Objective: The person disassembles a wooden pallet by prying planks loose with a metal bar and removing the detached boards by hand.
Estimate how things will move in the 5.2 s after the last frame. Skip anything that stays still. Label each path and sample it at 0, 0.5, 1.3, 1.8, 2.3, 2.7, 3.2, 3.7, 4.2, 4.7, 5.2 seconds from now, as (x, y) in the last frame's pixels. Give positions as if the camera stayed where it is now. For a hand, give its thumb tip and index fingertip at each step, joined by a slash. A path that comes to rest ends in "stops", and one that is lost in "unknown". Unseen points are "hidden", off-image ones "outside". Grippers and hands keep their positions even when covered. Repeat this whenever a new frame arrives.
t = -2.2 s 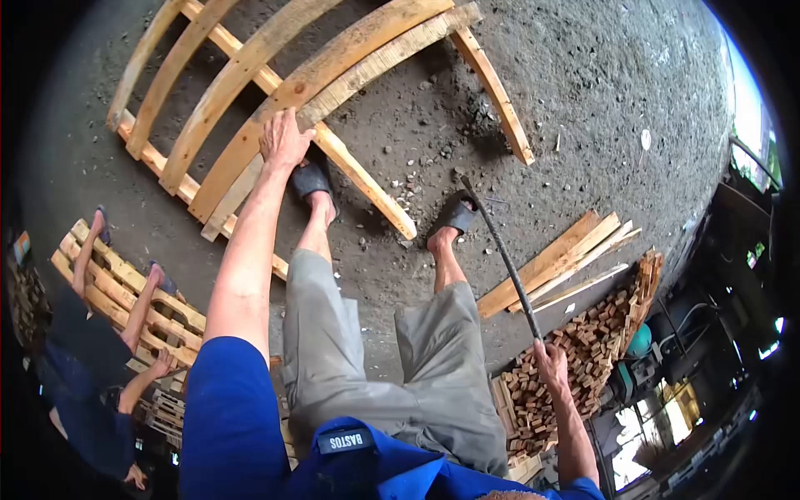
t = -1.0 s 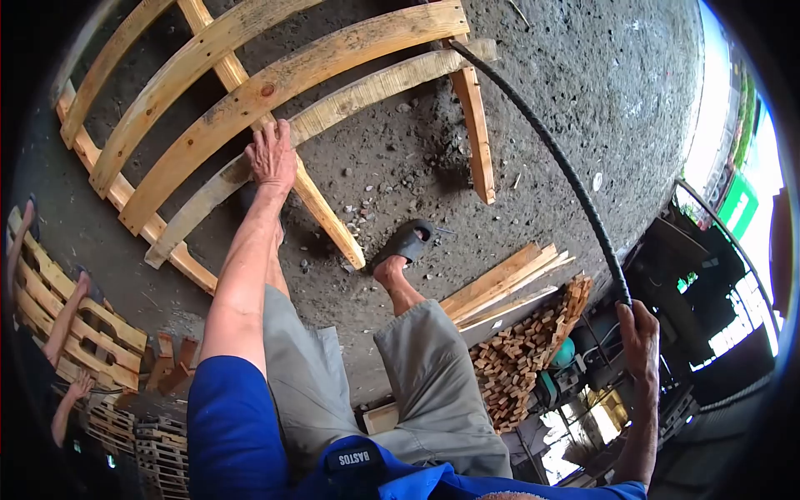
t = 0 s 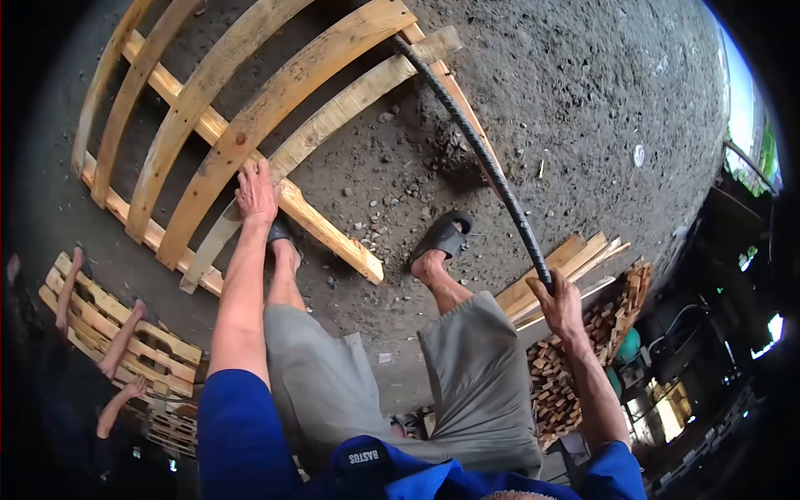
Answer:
ribbed metal pry bar: (494, 172) (478, 185) (478, 187) (477, 192) (477, 195) (457, 175) (501, 195) (467, 196) (431, 156) (494, 244) (388, 316)
narrow weathered pale plank: (288, 156) (280, 141) stops
left hand: (279, 187)/(264, 165) (467, 142)/(439, 120) (485, 172)/(474, 169) (477, 172)/(466, 168) (478, 172)/(465, 168) (478, 170)/(465, 167) (510, 182)/(500, 182) (486, 198)/(464, 201) (459, 172)/(449, 168) (513, 229)/(502, 243) (380, 260)/(373, 275)
right hand: (534, 281)/(550, 288) (533, 295)/(539, 303) (516, 277)/(519, 278) (513, 272)/(517, 273) (512, 266)/(515, 270) (491, 251)/(496, 247) (537, 300)/(545, 304) (500, 305)/(510, 310) (459, 242)/(463, 246) (541, 356)/(552, 362) (457, 404)/(482, 406)

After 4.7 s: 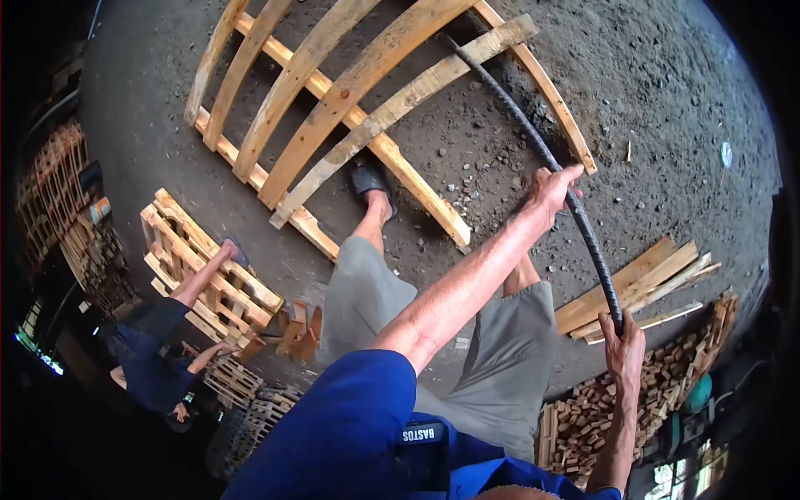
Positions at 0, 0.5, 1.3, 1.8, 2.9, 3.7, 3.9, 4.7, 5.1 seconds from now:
ribbed metal pry bar: (560, 177) (450, 227) (470, 210) (471, 217) (459, 197) (432, 211) (412, 196) (364, 199) (343, 201)
wide orange-toned wooden plank: (340, 97) (340, 97) (340, 97) (340, 97) (315, 93) (215, 338) (222, 353) (158, 278) (140, 249)
left hand: (579, 165)/(570, 182) (452, 182)/(446, 199) (466, 282)/(449, 280) (491, 294)/(476, 288) (345, 17)/(344, 23) (152, 388)/(171, 382) (156, 395)/(169, 385) unknown
right hand: (605, 315)/(618, 330) (500, 330)/(528, 343) (519, 265)/(529, 266) (521, 271)/(528, 271) (520, 261)/(526, 270) (501, 309)/(523, 316) (494, 305)/(524, 326) unknown

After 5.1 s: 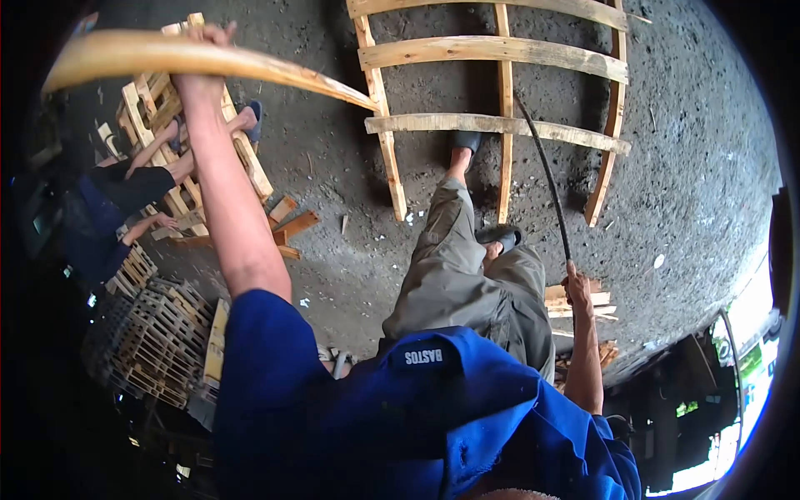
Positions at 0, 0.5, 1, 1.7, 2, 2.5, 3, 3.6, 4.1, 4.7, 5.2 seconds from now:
ribbed metal pry bar: (552, 187) (564, 266) (518, 359) (480, 354) (512, 345) (613, 246) (613, 190) (631, 189) (640, 183) (636, 181) (609, 174)
narrow weathered pale plank: (506, 125) (506, 125) (506, 125) (506, 125) (506, 125) (506, 125) (512, 126) (510, 91) (513, 100) (503, 81) (499, 78)
wide orange-toned wooden plank: (212, 59) (270, 179) (681, 371) (584, 307) stops
left hand: (186, 32)/(198, 40) (296, 367)/(315, 205) (689, 414)/(701, 378) (604, 349)/(604, 330) (491, 213)/(468, 202) (518, 140)/(503, 131) (504, 135)/(494, 105) (502, 97)/(494, 79) (503, 104)/(495, 88) (501, 91)/(488, 75) (526, 102)/(527, 79)
right hand: (570, 260)/(565, 285) (564, 298)/(556, 310) (515, 367)/(501, 369) (464, 375)/(449, 377) (494, 375)/(479, 379) (582, 321)/(565, 336) (613, 278)/(605, 295) (630, 264)/(622, 278) (642, 261)/(635, 277) (637, 254)/(632, 269) (600, 236)/(598, 252)

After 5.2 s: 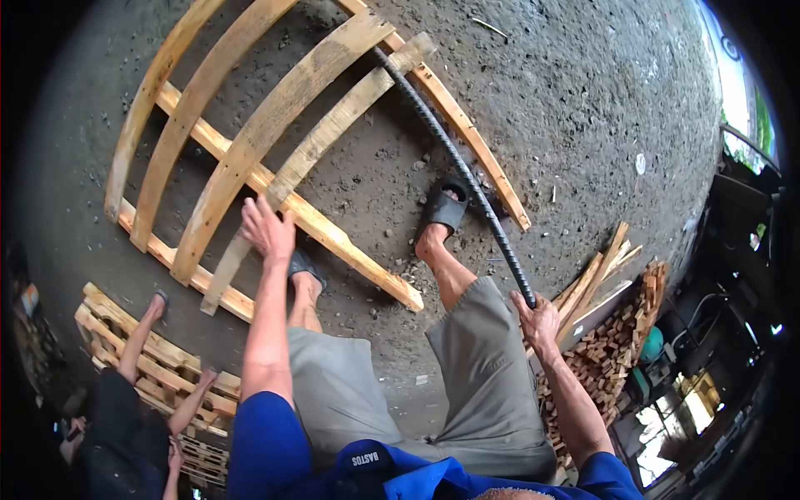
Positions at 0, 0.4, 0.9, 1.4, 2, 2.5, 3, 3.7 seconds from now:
ribbed metal pry bar: (472, 182) (445, 184) (434, 175) (431, 160) (478, 197) (389, 293) (408, 285) (395, 272)
left hand: (290, 213)/(262, 194) (433, 215)/(424, 193) (419, 210)/(416, 197) (411, 232)/(405, 219) (383, 295)/(373, 283) (270, 365)/(261, 350) (398, 360)/(388, 349) (390, 359)/(380, 350)
right hand: (514, 294)/(527, 310) (499, 280)/(508, 285) (496, 265)/(502, 274) (485, 250)/(491, 250) (533, 323)/(545, 331) (457, 367)/(477, 369) (446, 320)/(457, 320) (451, 322)/(457, 319)

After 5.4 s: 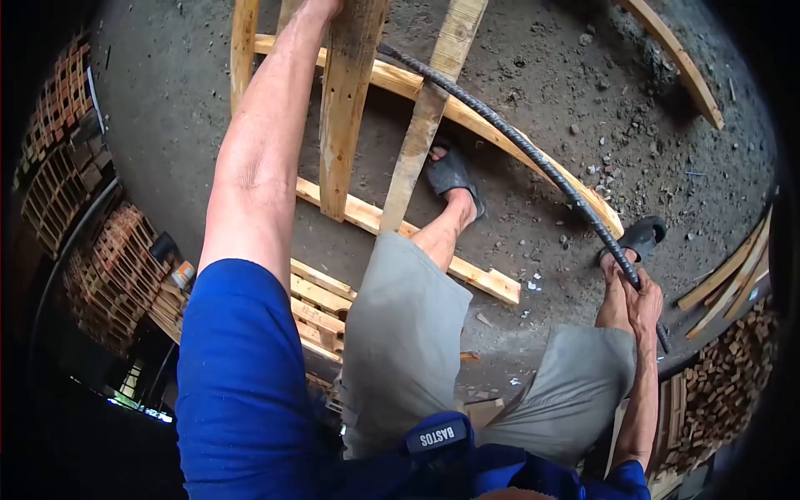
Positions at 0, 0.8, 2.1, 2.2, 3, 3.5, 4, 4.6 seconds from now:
ribbed metal pry bar: (550, 171) (674, 342) (742, 256) (741, 249) (678, 257) (466, 435) (474, 427) (474, 428)
wide grey-stained wooden plank: (352, 44) (353, 12) (325, 70) (310, 81) (284, 401) (273, 389) (252, 436) (261, 404)
left hand: outside outside (121, 40)/(233, 52) (98, 74)/(221, 59) (184, 437)/(203, 424) (214, 426)/(213, 421) (200, 495)/(202, 482) (216, 477)/(213, 465)
right hand: (621, 275)/(634, 287) outside unknown

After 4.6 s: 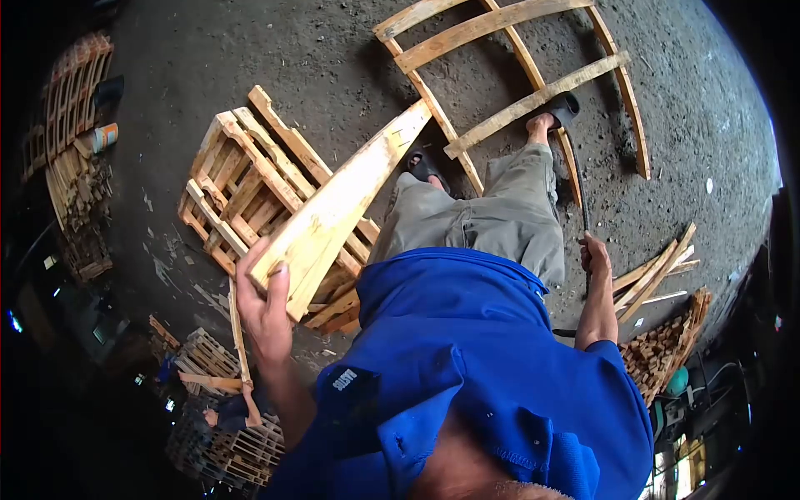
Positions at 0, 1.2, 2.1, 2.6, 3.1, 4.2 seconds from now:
ribbed metal pry bar: (585, 219) (612, 184) (580, 318) (550, 326) (521, 332) hidden
wide grey-stained wooden plank: (344, 200) (355, 13) (359, 188) (530, 289) (602, 440) outside
left hand: (279, 270)/(266, 244) outside (307, 178)/(295, 168) (491, 271)/(484, 252) (626, 461)/(632, 461) outside
right hand: (587, 230)/(581, 241) (624, 202)/(624, 217) (576, 326)/(575, 338) (548, 323)/(548, 321) (516, 336)/(518, 330) (496, 314)/(496, 316)

